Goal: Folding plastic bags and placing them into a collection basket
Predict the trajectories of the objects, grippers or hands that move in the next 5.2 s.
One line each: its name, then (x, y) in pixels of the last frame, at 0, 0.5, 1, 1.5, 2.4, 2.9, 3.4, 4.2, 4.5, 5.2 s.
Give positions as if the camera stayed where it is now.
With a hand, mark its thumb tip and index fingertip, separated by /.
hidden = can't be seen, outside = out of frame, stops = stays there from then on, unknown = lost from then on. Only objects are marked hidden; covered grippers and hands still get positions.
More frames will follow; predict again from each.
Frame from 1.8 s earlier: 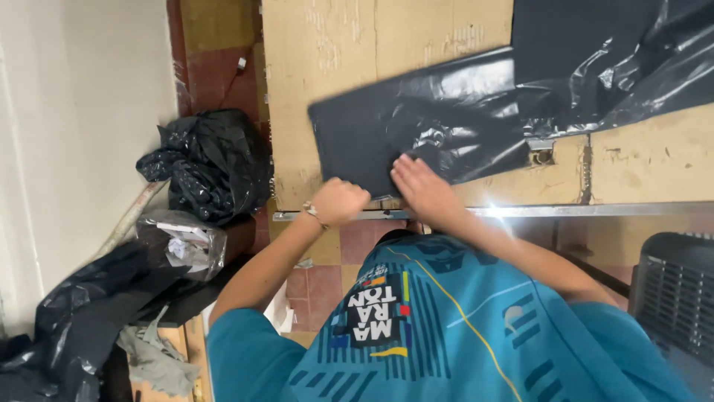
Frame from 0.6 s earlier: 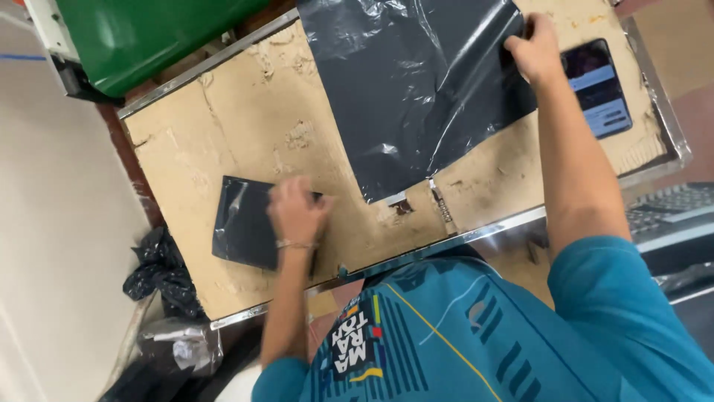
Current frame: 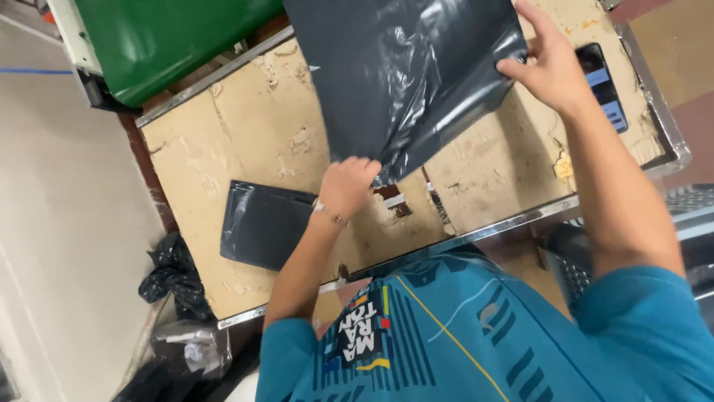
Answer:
black plastic bag: (407, 73) (396, 215) (370, 83) (372, 81) (390, 134) (388, 135) (423, 133) (469, 116) (433, 167) (261, 226)
left hand: (360, 185)/(367, 185) (312, 359)/(330, 343) (262, 70)/(282, 65) (292, 77)/(278, 75) (288, 111)/(311, 116) (336, 171)/(319, 157) (426, 206)/(428, 200) (436, 95)/(420, 82) (412, 158)/(411, 150) (225, 219)/(212, 216)
right hand: (499, 68)/(515, 22) (587, 233)/(584, 220) outside outside (474, 124)/(473, 122) (442, 168)/(431, 142) (410, 216)/(407, 194) (499, 146)/(500, 151) (438, 200)/(438, 173) (296, 249)/(304, 230)

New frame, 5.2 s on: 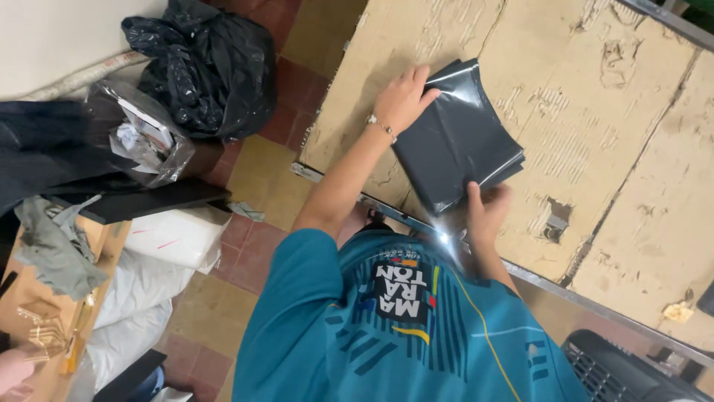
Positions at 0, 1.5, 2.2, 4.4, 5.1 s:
black plastic bag: (460, 151) outside hidden hidden hidden
black plastic bag: (460, 134) outside outside hidden hidden
left hand: (437, 93)/(424, 75) outside outside (514, 25)/(509, 27) outside
right hand: (472, 186)/(490, 178) outside outside outside outside/(693, 31)

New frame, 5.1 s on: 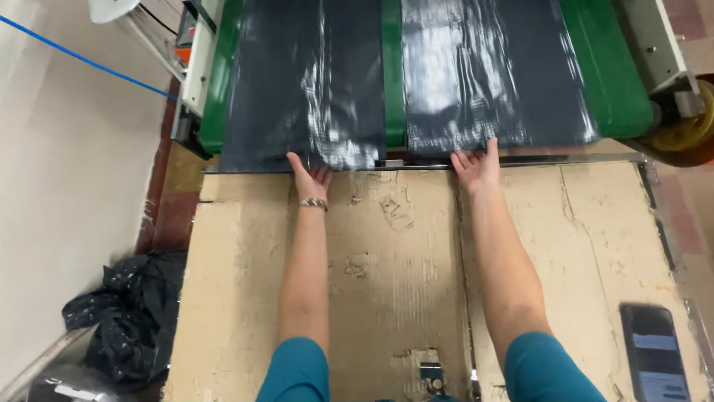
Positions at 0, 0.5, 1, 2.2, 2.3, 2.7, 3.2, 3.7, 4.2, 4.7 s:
black plastic bag: (307, 84) (234, 269) outside (276, 309) (278, 313) (276, 312) (291, 300) (283, 364) outside outside
black plastic bag: (491, 73) (500, 191) (498, 196) stops
left hand: (288, 149)/(307, 157) (258, 296)/(263, 290) outside (218, 369)/(216, 366) (224, 371)/(212, 367) (335, 327)/(320, 289) (317, 274)/(323, 258) (239, 263)/(248, 255) (228, 379)/(207, 346) (229, 377)/(217, 349)
right hand: (496, 133)/(474, 149) (476, 329)/(467, 327) outside (394, 328)/(406, 324) (396, 338)/(412, 330) (363, 220)/(382, 200) (356, 207)/(374, 200) (387, 344)/(381, 331) (405, 385)/(389, 357) (410, 375)/(398, 343)

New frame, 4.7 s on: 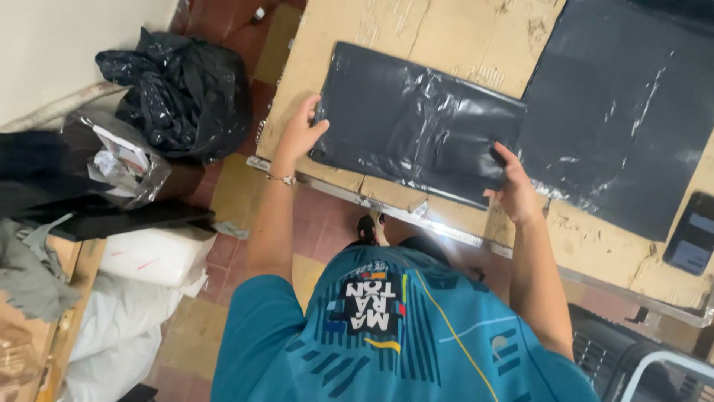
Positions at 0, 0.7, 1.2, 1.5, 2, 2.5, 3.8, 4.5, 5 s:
black plastic bag: (415, 125) (419, 130) (398, 148) (420, 159) (418, 155) (384, 133) (374, 121) stops
black plastic bag: (625, 112) (625, 112) (625, 112) (625, 112) (625, 112) (613, 121) (703, 103) (676, 250) (591, 113)
left hand: (328, 125)/(320, 98) (329, 165)/(326, 150) (366, 228)/(356, 218) (385, 112)/(386, 148) (367, 150)/(355, 152) (392, 113)/(384, 89) (625, 127)/(639, 120) (596, 349)/(606, 351) outside
right hand: (503, 169)/(497, 144) (482, 210)/(474, 193) (372, 221)/(375, 205) (443, 210)/(432, 207) (456, 185)/(447, 191) (644, 176)/(673, 176) (544, 178)/(538, 167) (685, 388)/(711, 343) (698, 92)/(699, 93)

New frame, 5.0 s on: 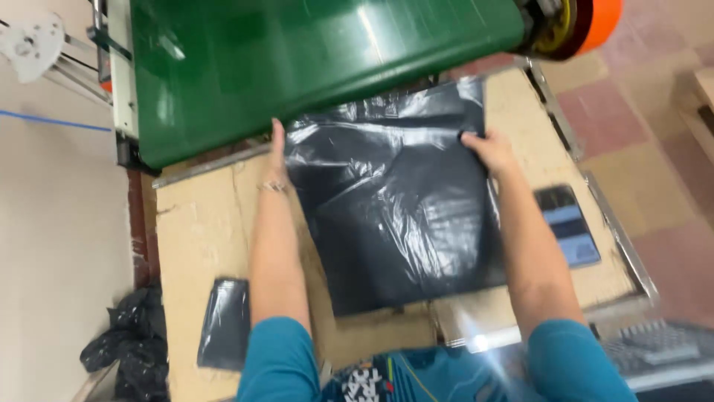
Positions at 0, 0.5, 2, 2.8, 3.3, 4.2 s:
black plastic bag: (399, 199) (405, 188) (406, 229) (417, 229) (454, 254) (458, 308)
left hand: (287, 111)/(301, 134) (329, 131)/(316, 133) (333, 210)/(314, 204) (371, 297)/(370, 283) (409, 219)/(413, 255) (382, 334)/(376, 318)
right hand: (459, 136)/(467, 130) (463, 115)/(465, 103) (460, 266)/(455, 250) (399, 282)/(401, 233) (452, 314)/(443, 317) (487, 290)/(497, 270)

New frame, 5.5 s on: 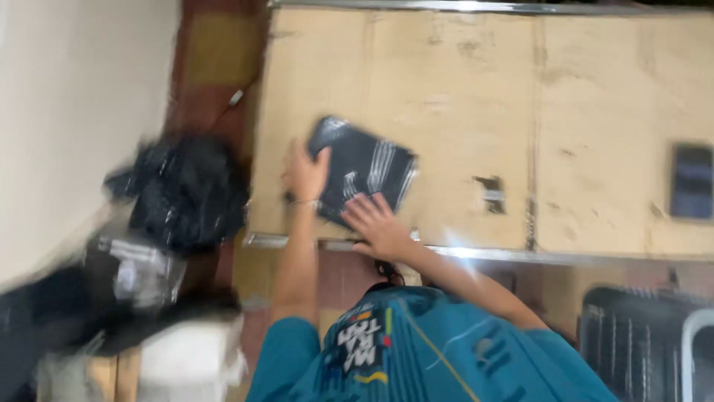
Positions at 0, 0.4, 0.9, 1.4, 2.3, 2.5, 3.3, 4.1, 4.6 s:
black plastic bag: (351, 179) (467, 225) outside hidden hidden hidden hidden hidden hidden
black plastic bag: (357, 171) (473, 219) outside hidden hidden hidden hidden hidden hidden
black plastic bag: hidden hidden hidden outside (369, 51) (364, 89) (362, 110) (353, 112) (358, 107)
left hand: (327, 153)/(304, 145) (455, 214)/(459, 198) (415, 160)/(410, 147) (366, 53)/(382, 55) (355, 184)/(357, 187) (372, 250)/(361, 254) (356, 138)/(351, 110) (358, 165)/(323, 165) (348, 136)/(344, 134)
right hand: (351, 250)/(346, 213) (504, 226)/(494, 204) outside (587, 159)/(567, 152) (503, 175)/(463, 185) (441, 172)/(442, 168) (412, 180)/(438, 156) (403, 175)/(419, 151) (423, 155)/(426, 164)

